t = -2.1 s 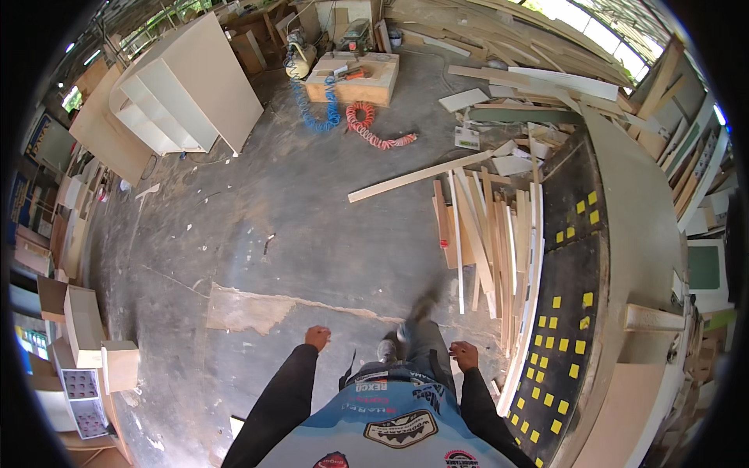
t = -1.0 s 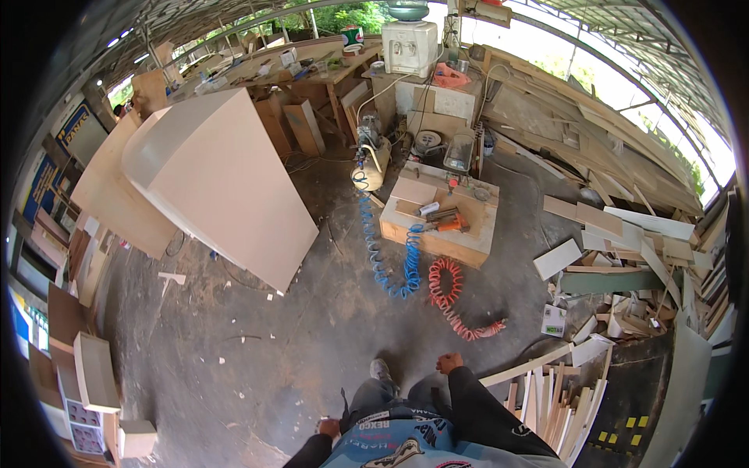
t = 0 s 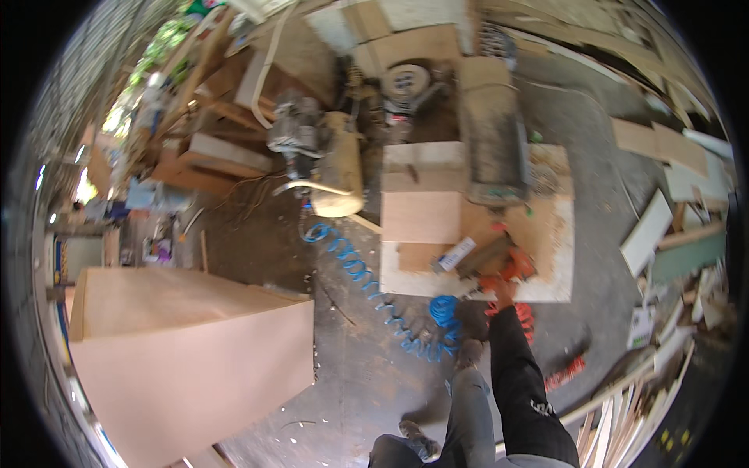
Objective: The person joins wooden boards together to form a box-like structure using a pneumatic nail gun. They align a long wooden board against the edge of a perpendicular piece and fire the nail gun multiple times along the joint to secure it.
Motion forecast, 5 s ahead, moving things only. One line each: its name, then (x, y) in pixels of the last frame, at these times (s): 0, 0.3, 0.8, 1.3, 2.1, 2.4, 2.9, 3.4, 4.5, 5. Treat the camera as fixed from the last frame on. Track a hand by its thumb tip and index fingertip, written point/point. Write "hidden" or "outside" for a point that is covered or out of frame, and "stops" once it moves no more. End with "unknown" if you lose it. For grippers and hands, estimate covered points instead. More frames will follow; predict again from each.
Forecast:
orange pneumatic nail gun: (503, 264) (487, 287) (373, 405) (253, 395) (245, 248) (200, 288) (236, 236) (219, 224) (219, 231) (205, 280)
blue coiled air hose: (415, 339) (404, 360) (326, 382) (207, 383) (204, 416) (184, 326) (232, 259) (263, 245) (292, 247) (341, 277)
left hand: outside/(360, 466) outside (349, 435)/(337, 396) (253, 416)/(230, 391) (222, 244)/(254, 244) (232, 263)/(257, 241) (234, 201)/(243, 204) (206, 123)/(205, 119) (191, 118)/(190, 118) (303, 210)/(297, 215)
right hand: (504, 274)/(510, 272) (484, 290)/(484, 287) (402, 388)/(408, 385) (269, 399)/(275, 393) (191, 323)/(192, 300) (190, 327)/(177, 284) (289, 288)/(292, 272) (279, 286)/(286, 280) (271, 299)/(278, 296) (246, 367)/(247, 373)

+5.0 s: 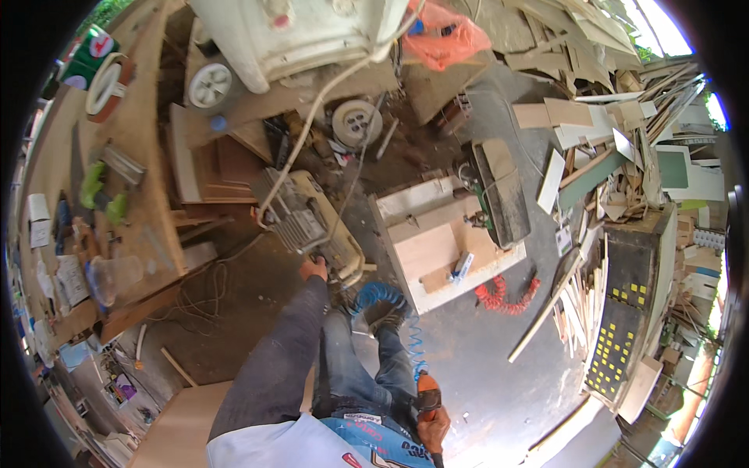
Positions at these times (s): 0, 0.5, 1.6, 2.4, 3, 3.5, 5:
orange pneumatic nail gun: (427, 395) (431, 398) (445, 350) (563, 428) (554, 450) (567, 445) (579, 438)
blue coiled air hose: (386, 298) (387, 295) (378, 309) (510, 412) (552, 429) (581, 415) (590, 423)
silver strip of nails: (158, 246) hidden (174, 222) (519, 352) (584, 438) hidden hidden
left hand: (320, 257)/(311, 263) (322, 251)/(314, 257) (184, 227)/(175, 222) (494, 325)/(496, 313) (579, 433)/(580, 433) (580, 431)/(582, 433) (593, 423)/(590, 418)
right hand: (423, 412)/(428, 413) (424, 414)/(428, 410) (441, 371)/(447, 367) (554, 426)/(558, 425) (557, 449)/(557, 444) (571, 440)/(570, 438) (581, 438)/(580, 434)

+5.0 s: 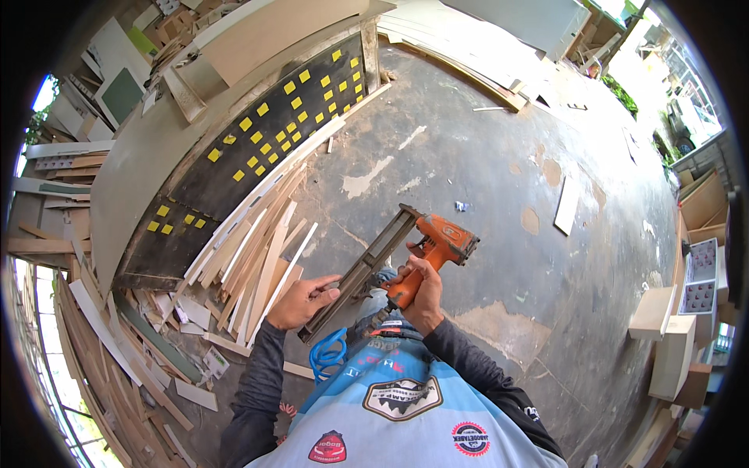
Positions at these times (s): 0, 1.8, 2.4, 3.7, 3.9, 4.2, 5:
orange pneumatic nail gun: (418, 255) (376, 45) (370, 30) (373, 26) (370, 20) (358, 24) (326, 61)
blue coiled air hose: (328, 355) (363, 82) (362, 74) (361, 60) (353, 58) (339, 51) (297, 142)
left hand: (339, 290)/(339, 273) (353, 53)/(349, 62) (353, 34)/(347, 39) (338, 41)/(332, 45) (310, 36)/(310, 44) (292, 38)/(300, 36) (258, 69)/(258, 72)
right hand: (414, 257)/(407, 244) (378, 46)/(370, 49) (372, 29)/(362, 34) (378, 34)/(367, 35) (374, 28)/(364, 29) (359, 30)/(348, 32) (329, 64)/(328, 67)

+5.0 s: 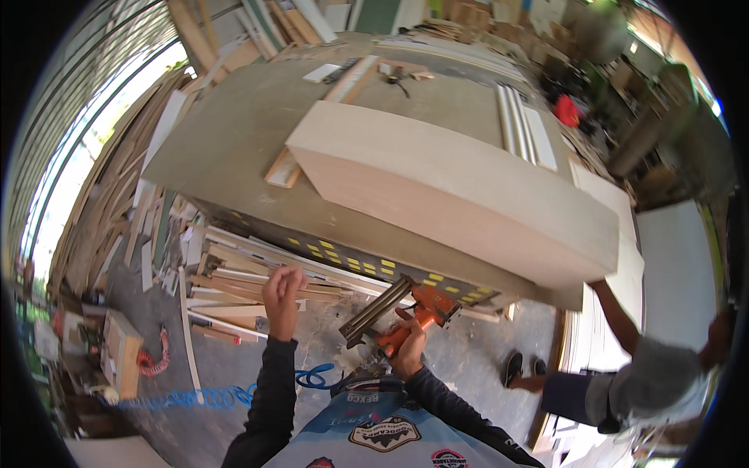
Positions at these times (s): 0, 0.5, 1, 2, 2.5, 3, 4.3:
orange pneumatic nail gun: (410, 314) (385, 238) (403, 130) (420, 217) (380, 131) (368, 112) (375, 113)
blue coiled air hose: (222, 397) (187, 350) (159, 275) (149, 270) (163, 247) (166, 246) (167, 240)
long pale wooden box structure: (462, 197) (446, 194) (462, 194) (462, 218) (453, 211) (454, 211) (445, 211)
left hand: (297, 274)/(300, 271) (289, 159)/(285, 148) (322, 171)/(316, 156) (324, 177)/(316, 160) (325, 177)/(317, 157) (326, 177)/(318, 157) (325, 178)/(315, 148)
right hand: (404, 322)/(398, 324) (374, 264)/(368, 241) (401, 129)/(402, 130) (408, 222)/(425, 215) (365, 146)/(387, 137) (357, 128)/(371, 124) (366, 131)/(377, 128)

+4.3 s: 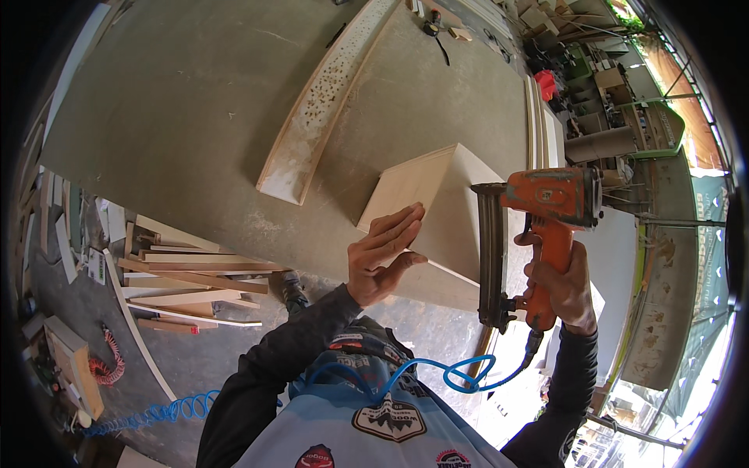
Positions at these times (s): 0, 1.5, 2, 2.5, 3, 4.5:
orange pneumatic nail gun: (541, 228) (535, 221) (536, 219) (522, 231) (503, 234) (521, 236)
blue coiled air hose: (181, 408) (176, 435) (193, 418) (199, 417) (207, 433) (191, 429)
long pale wooden box structure: (462, 222) (463, 224) (461, 221) (457, 210) (451, 197) (460, 212)
left hand: (423, 261)/(424, 219) (415, 251)/(412, 218) (434, 244)/(414, 209) (435, 238)/(416, 210) (432, 241)/(414, 209) (423, 235)/(413, 207)
right hand: (534, 269)/(528, 241) (530, 258)/(524, 237) (530, 260)/(530, 245) (525, 284)/(521, 252) (517, 289)/(512, 251) (524, 291)/(519, 256)

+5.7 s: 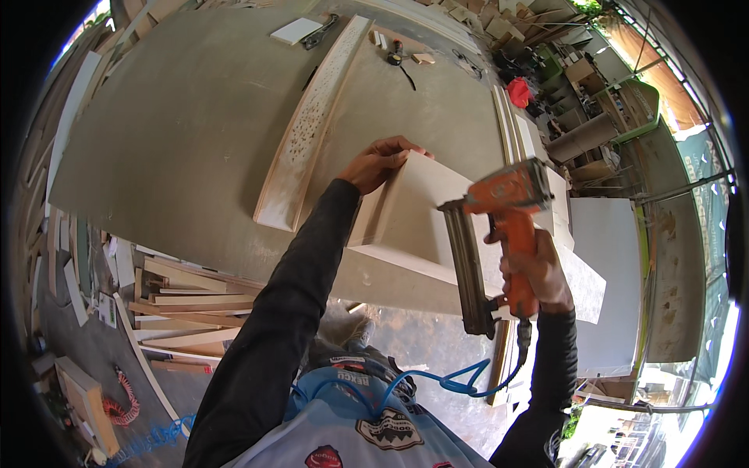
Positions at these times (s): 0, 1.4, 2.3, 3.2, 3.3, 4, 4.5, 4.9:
orange pneumatic nail gun: (503, 222) (471, 172) (464, 193) (458, 204) (469, 213) (530, 376) (527, 364) (492, 300)
blue coiled air hose: (164, 434) (164, 431) (160, 434) (438, 376) (438, 383) (348, 393) (386, 409) (386, 413)
long pale wooden box structure: (445, 228) (428, 231) (418, 227) (412, 232) (422, 232) (506, 249) (502, 250) (502, 239)
left hand: (409, 155)/(418, 154) (404, 156)/(416, 152) (405, 154)/(417, 152) (401, 152)/(413, 151) (405, 154)/(417, 153) (403, 257)/(414, 226) (381, 238)/(365, 194) (390, 243)/(346, 188)
right hand: (508, 259)/(501, 242) (478, 196)/(484, 189) (475, 228)/(470, 214) (464, 246)/(472, 225) (470, 255)/(477, 233) (519, 391)/(524, 374) (512, 386)/(519, 359) (482, 339)/(478, 308)

